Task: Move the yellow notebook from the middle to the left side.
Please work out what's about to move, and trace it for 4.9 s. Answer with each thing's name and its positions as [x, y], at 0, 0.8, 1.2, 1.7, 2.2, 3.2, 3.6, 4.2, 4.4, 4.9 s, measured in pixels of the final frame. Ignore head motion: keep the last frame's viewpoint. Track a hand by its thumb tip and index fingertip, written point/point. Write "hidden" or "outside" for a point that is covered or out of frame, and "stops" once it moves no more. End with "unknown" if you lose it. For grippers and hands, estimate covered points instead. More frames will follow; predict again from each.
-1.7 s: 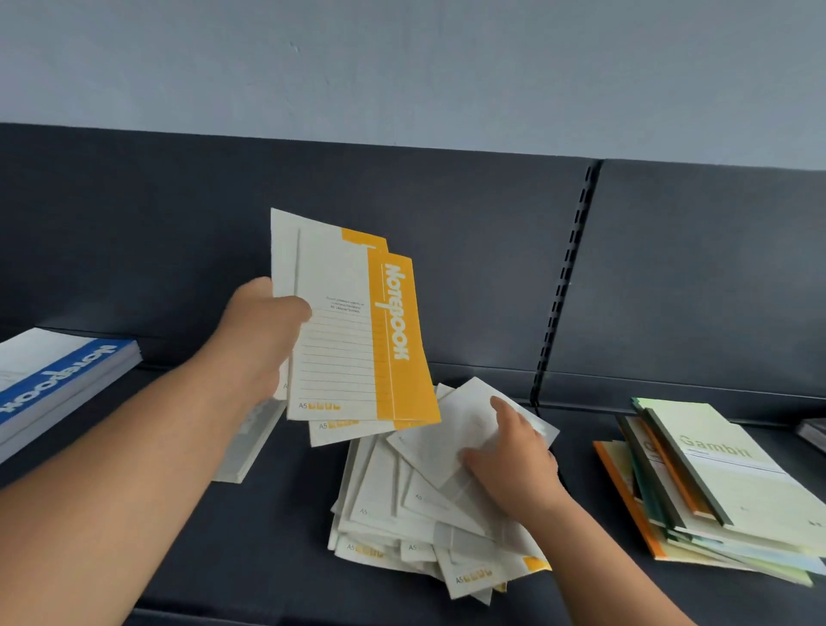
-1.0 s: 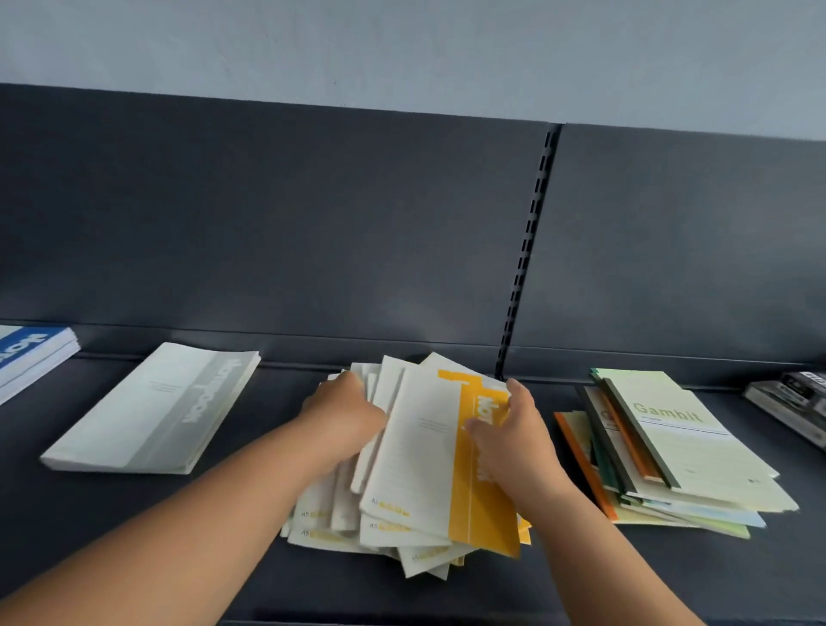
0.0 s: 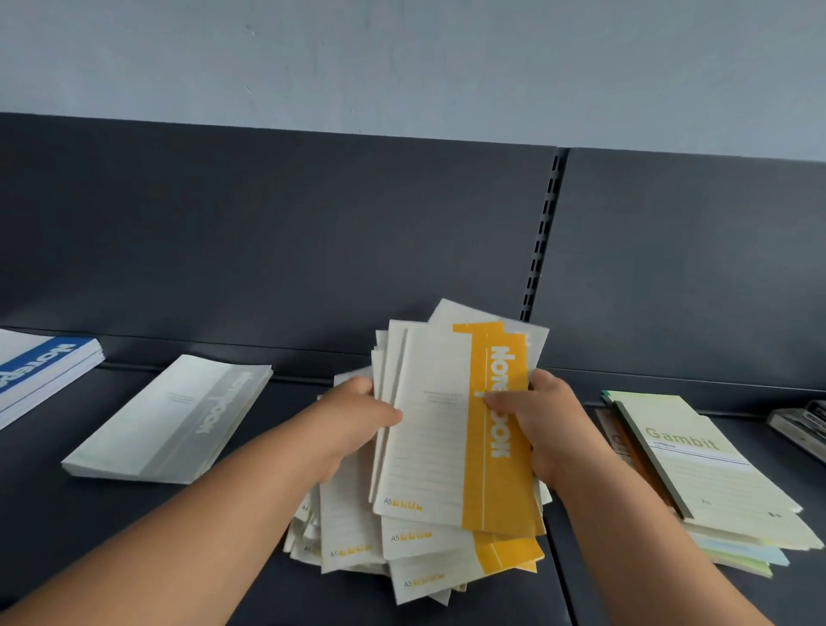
bunch of yellow-and-white notebooks: [456, 430] [443, 447] [438, 342] [429, 372] [427, 377] [428, 369] [362, 359] [204, 372] [190, 387] [200, 410]
left hand: [403, 412]/[403, 393] [376, 402]/[354, 367] [383, 334]/[382, 309] [383, 329]/[381, 276] [397, 324]/[407, 238] [371, 374]/[385, 344] [307, 350]/[323, 335] [140, 348]/[153, 349] [128, 361]/[136, 371] [142, 387]/[144, 397]
right hand: [482, 396]/[490, 382] [462, 412]/[471, 399] [463, 334]/[482, 309] [459, 329]/[490, 289] [504, 289]/[485, 289] [462, 383]/[461, 368] [406, 365]/[407, 352] [238, 370]/[248, 367] [219, 388]/[234, 386] [221, 408]/[231, 408]

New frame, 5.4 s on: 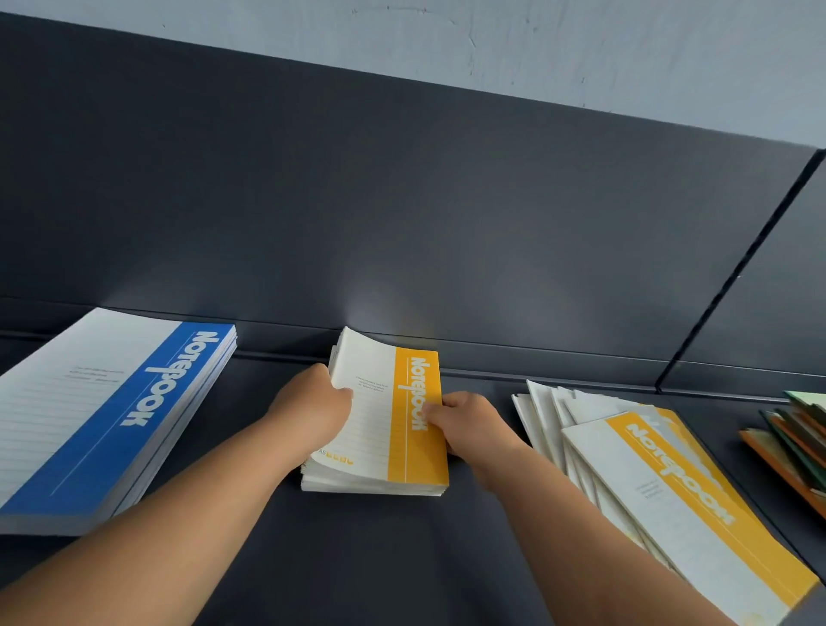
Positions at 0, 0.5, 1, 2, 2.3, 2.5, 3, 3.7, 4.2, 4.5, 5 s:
bunch of yellow-and-white notebooks: [671, 497] [671, 497] [671, 497] [669, 491] [675, 488] [673, 485] [674, 473] [646, 471] [677, 441] [686, 391] [686, 408]
left hand: [344, 386]/[340, 387] [346, 506]/[347, 369] [357, 509]/[346, 366] [659, 482]/[601, 442] [687, 478]/[632, 440] [677, 469]/[637, 435] [662, 463]/[646, 454] [641, 462]/[627, 450] [662, 437]/[657, 403] [671, 411]/[675, 361] [659, 402]/[641, 334]
right hand: [423, 399]/[420, 408] [398, 503]/[430, 423] [409, 501]/[440, 411] [680, 478]/[683, 447] [687, 476]/[682, 441] [689, 476]/[690, 430] [704, 473]/[703, 429] [683, 485]/[675, 418] [697, 460]/[706, 419] [715, 414]/[710, 398] [710, 399]/[722, 366]

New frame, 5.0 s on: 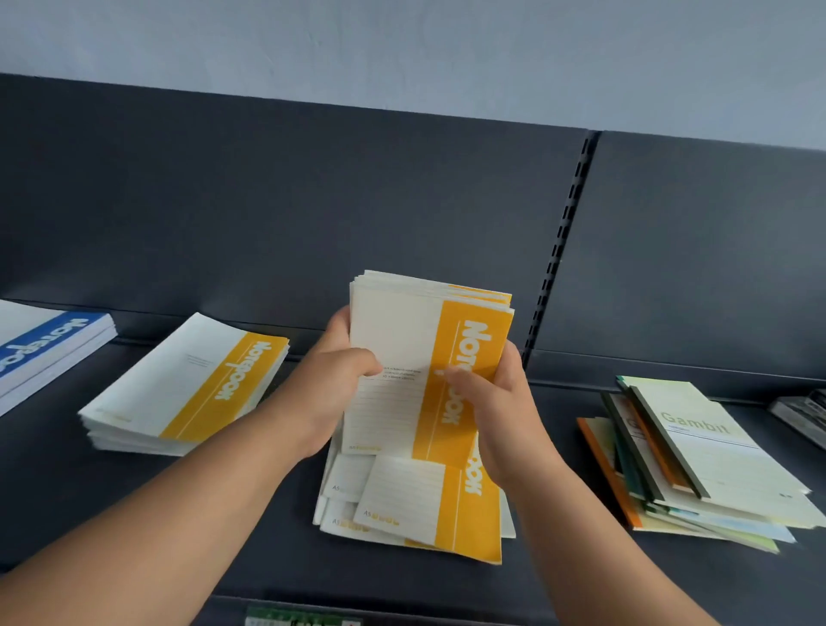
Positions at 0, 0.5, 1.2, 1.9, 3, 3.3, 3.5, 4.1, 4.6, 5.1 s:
bunch of yellow-and-white notebooks: [423, 374] [424, 370] [227, 353] [182, 370] stops
bunch of yellow-and-white notebooks: [419, 490] [419, 490] [419, 490] [419, 490] [419, 490] [405, 456] [406, 447] [420, 346] [407, 374] [405, 372]
left hand: [380, 365]/[384, 305] [361, 382]/[377, 345] [168, 335]/[196, 330] [131, 353]/[138, 361] [310, 413]/[314, 380] [369, 414]/[356, 407] [374, 413]/[361, 416] [370, 344]/[373, 311] [374, 357]/[368, 298] [348, 348]/[353, 320]
right hand: [443, 365]/[462, 335] [458, 395]/[453, 357] [286, 350]/[293, 340] [233, 374]/[228, 373] [402, 423]/[438, 398] [423, 448]/[474, 413] [413, 440]/[452, 410] [449, 365]/[452, 348] [431, 357]/[444, 330] [431, 372]/[431, 363]

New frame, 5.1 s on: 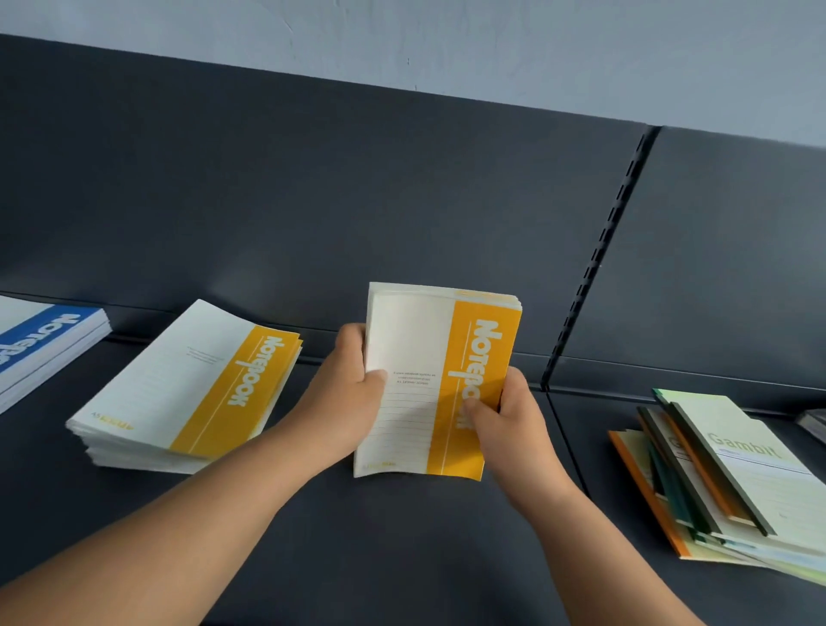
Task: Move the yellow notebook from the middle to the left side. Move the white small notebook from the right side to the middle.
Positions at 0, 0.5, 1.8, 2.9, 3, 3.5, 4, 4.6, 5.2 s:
bunch of yellow-and-white notebooks: [435, 383] [233, 363] [177, 371] [113, 379] [326, 401] stops
bunch of small off-white Gambit notebooks: [746, 467] [746, 467] [746, 467] [746, 467] [746, 467] [746, 467] [758, 475] [617, 445] [476, 396]
left hand: [380, 361]/[385, 330] [209, 317]/[216, 316] [182, 311]/[175, 322] [253, 337]/[249, 282] [300, 345]/[294, 288] [626, 415]/[584, 369] [738, 462]/[673, 459] [588, 441]/[560, 414] [454, 415]/[438, 353]
right hand: [467, 387]/[468, 377] [304, 354]/[312, 343] [257, 353]/[267, 369] [321, 386]/[354, 348] [357, 392]/[389, 352] [684, 421]/[695, 385] [768, 461]/[778, 437] [656, 435]/[661, 391] [502, 435]/[490, 380]

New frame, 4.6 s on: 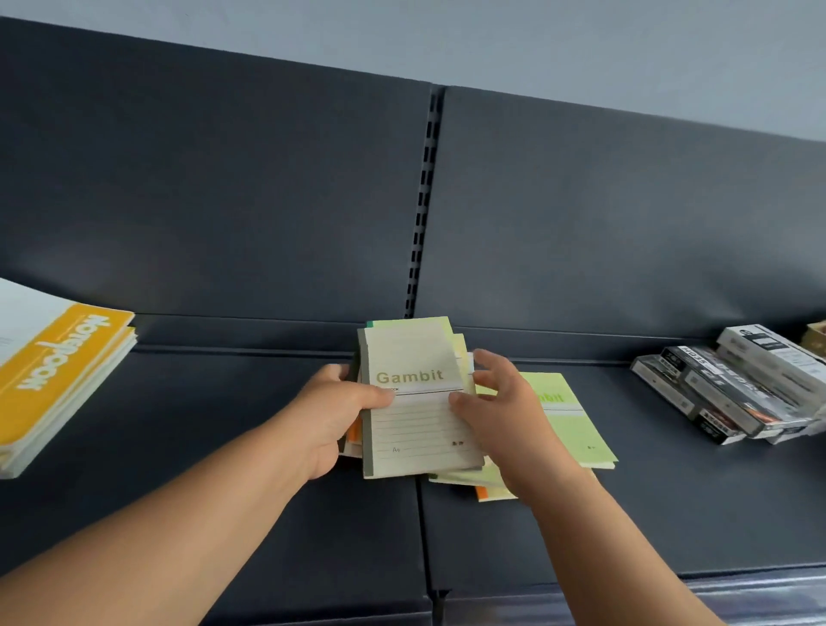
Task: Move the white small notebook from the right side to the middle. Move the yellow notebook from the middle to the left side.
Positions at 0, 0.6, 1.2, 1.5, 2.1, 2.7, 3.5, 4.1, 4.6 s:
bunch of yellow-and-white notebooks: [36, 355] [36, 355] [36, 355] [36, 355] [36, 355] [36, 355] [36, 355] [36, 355] [166, 404]
bunch of small off-white Gambit notebooks: [416, 400] [275, 367] [269, 398] [268, 405] [261, 400] [274, 401] [294, 384] [284, 386] [285, 386]
left hand: [393, 399]/[377, 377] [238, 386]/[209, 322] [240, 395]/[199, 295] [223, 404]/[237, 326] [222, 397]/[223, 302] [221, 412]/[241, 341] [249, 364]/[252, 367] [225, 353]/[209, 332] [44, 366]/[9, 327]
right hand: [455, 387]/[470, 346] [295, 401]/[298, 348] [247, 406]/[283, 344] [257, 422]/[279, 346] [240, 405]/[283, 320] [283, 425]/[285, 361] [310, 379]/[307, 382] [290, 352]/[322, 328] [70, 438]/[107, 368]

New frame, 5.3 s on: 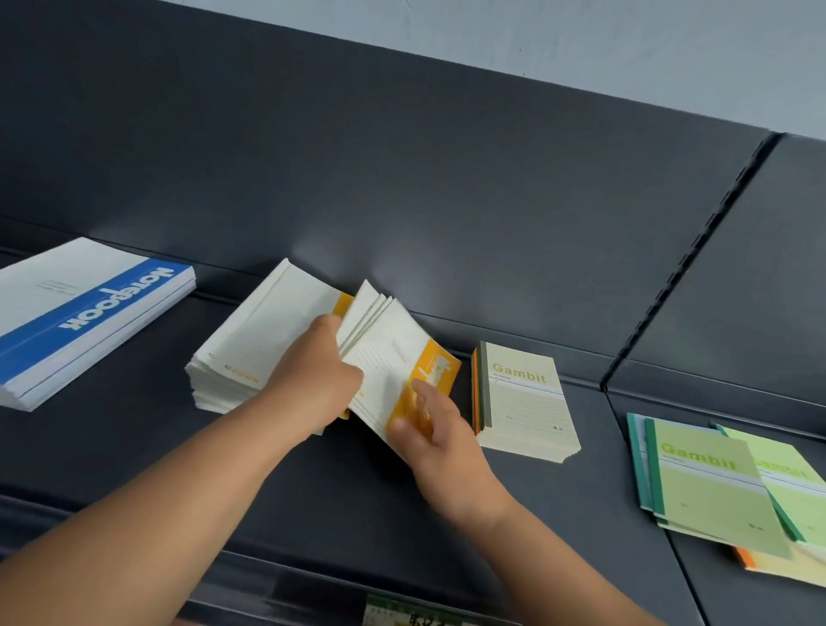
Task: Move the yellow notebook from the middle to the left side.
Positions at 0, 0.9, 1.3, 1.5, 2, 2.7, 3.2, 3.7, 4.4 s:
bunch of yellow-and-white notebooks: [390, 368] [259, 328] [256, 320] [253, 317] [251, 321] [260, 324] [257, 330] stops
left hand: [348, 366]/[348, 324] [281, 343]/[252, 297] [293, 298]/[274, 252] [293, 309]/[274, 253] [294, 339]/[270, 271] [250, 409]/[258, 304] [257, 405]/[256, 306] [259, 407]/[257, 318] [258, 408]/[255, 294]
right hand: [391, 416]/[408, 373] [306, 341]/[315, 328] [290, 315]/[324, 310] [279, 316]/[321, 306] [294, 335]/[329, 312] [264, 414]/[337, 322] [270, 409]/[330, 331] [275, 404]/[335, 334] [272, 407]/[344, 329]

